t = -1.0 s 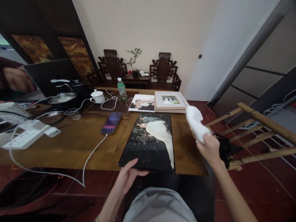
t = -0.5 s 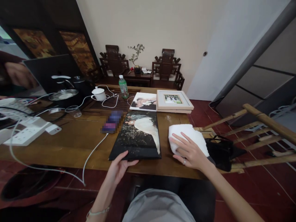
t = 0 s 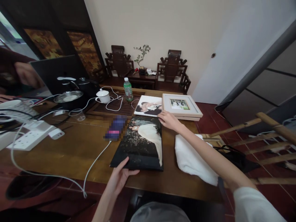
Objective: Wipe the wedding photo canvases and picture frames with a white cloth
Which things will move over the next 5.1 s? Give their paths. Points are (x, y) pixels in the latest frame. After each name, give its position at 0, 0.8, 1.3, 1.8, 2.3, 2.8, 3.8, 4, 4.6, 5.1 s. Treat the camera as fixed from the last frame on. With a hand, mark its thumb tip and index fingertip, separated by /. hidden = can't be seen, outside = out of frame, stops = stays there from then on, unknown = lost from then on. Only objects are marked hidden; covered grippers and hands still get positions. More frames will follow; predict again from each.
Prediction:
white cloth: (192, 159) (192, 159) (192, 159) (192, 159) (192, 159) (192, 159) (192, 159) (192, 159) (192, 159) (200, 151)
dark photo canvas of a bride: (141, 141) (137, 138) (141, 124) (145, 117) (145, 116) hidden hidden hidden hidden hidden
white photo canvas of a couple: (149, 106) (149, 104) (149, 97) (147, 103) (149, 104) stops
light wooden frame with garden wedding photo: (180, 105) (180, 105) (180, 105) (180, 105) (180, 105) (180, 105) (181, 103) (185, 99) (171, 108) (153, 134)
left hand: (130, 160)/(130, 154) (131, 159)/(125, 150) (139, 139)/(134, 137) (147, 121)/(143, 121) (144, 111)/(146, 111) (147, 110)/(147, 112) (167, 105)/(163, 106) (168, 102)/(164, 103) (147, 114)/(148, 111) (125, 145)/(127, 136)
right hand: (160, 119)/(158, 119) (151, 111)/(146, 106) (153, 102)/(148, 98) (149, 108)/(145, 104) (150, 115)/(146, 107) (186, 106)/(183, 103) (196, 109)/(197, 111) (202, 107)/(202, 109) (217, 150)/(213, 141) (188, 166)/(182, 160)

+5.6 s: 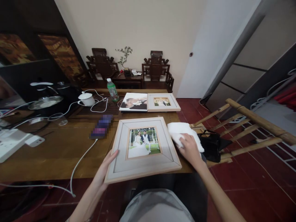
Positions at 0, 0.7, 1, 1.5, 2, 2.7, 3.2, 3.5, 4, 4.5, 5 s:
white cloth: (184, 135) (205, 135) (183, 125) (175, 132) (176, 131) (166, 109) (150, 111) (160, 111) (179, 124) (174, 115) (182, 136)
light wooden frame with garden wedding photo: (144, 142) (150, 135) (152, 132) (152, 131) (152, 129) (154, 128) stops
left hand: (118, 152)/(119, 148) (132, 139)/(130, 140) (135, 136)/(133, 138) (135, 133)/(142, 124) (139, 130)/(142, 124) (139, 128)/(142, 122) stops
right hand: (178, 144)/(176, 144) (210, 125)/(212, 122) (186, 137)/(177, 134) (180, 146)/(166, 141) (179, 145)/(167, 139) (165, 120)/(156, 115) (146, 119)/(141, 119) (157, 118)/(151, 118) (179, 135)/(168, 133) (174, 124)/(166, 120) (185, 151)/(171, 145)

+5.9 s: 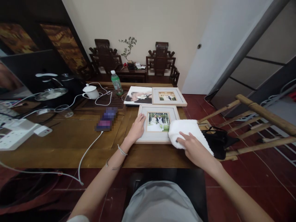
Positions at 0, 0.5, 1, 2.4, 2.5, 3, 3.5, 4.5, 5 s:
white cloth: (188, 134) (173, 103) (176, 133) (173, 106) (173, 106) (173, 130) (171, 111) (156, 103) (183, 108)
right hand: (190, 147)/(176, 141) (173, 115)/(164, 109) (176, 145)/(163, 140) (173, 117)/(163, 112) (172, 116)/(163, 111) (177, 142)/(162, 140) (171, 122)/(161, 118) (149, 113)/(147, 113) (180, 116)/(174, 116)

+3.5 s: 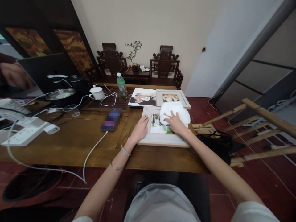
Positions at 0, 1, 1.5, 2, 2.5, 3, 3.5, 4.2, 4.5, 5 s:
white cloth: (175, 113) (160, 106) (187, 111) (190, 121) (192, 126) (175, 133) (194, 133) (165, 122) (186, 100) (179, 136)
right hand: (175, 124)/(164, 121) (153, 114)/(150, 115) (184, 119)/(178, 119) (190, 130)/(182, 130) (194, 139)/(184, 139) (168, 145)/(161, 144) (192, 149)/(180, 146) (161, 131)/(154, 129) (183, 112)/(173, 107) (180, 147)/(168, 145)

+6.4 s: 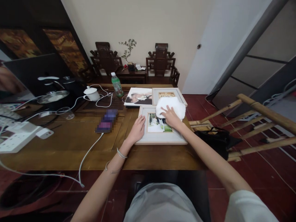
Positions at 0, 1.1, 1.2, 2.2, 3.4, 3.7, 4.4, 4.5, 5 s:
white cloth: (171, 108) (166, 125) (165, 131) (162, 104) (187, 120) (186, 130) (187, 126) (184, 121) (174, 117)
right hand: (169, 119)/(161, 115) (166, 136)/(155, 135) (165, 142)/(153, 142) (160, 113)/(154, 113) (190, 133)/(180, 134) (183, 144)/(173, 142) (190, 139)/(179, 140) (189, 131)/(177, 130) (173, 127)/(165, 126)

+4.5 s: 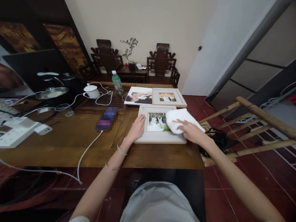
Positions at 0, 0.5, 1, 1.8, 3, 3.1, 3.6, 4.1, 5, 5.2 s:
white cloth: (183, 121) (173, 117) (171, 121) (172, 134) (171, 108) (172, 106) (162, 132) (156, 104) (184, 130) (178, 118)
right hand: (187, 131)/(175, 130) (172, 127)/(164, 126) (173, 132)/(160, 129) (176, 146)/(160, 144) (170, 121)/(160, 116) (170, 117)/(161, 112) (164, 143)/(150, 143) (152, 116)/(148, 116) (180, 144)/(170, 141) (174, 128)/(166, 125)

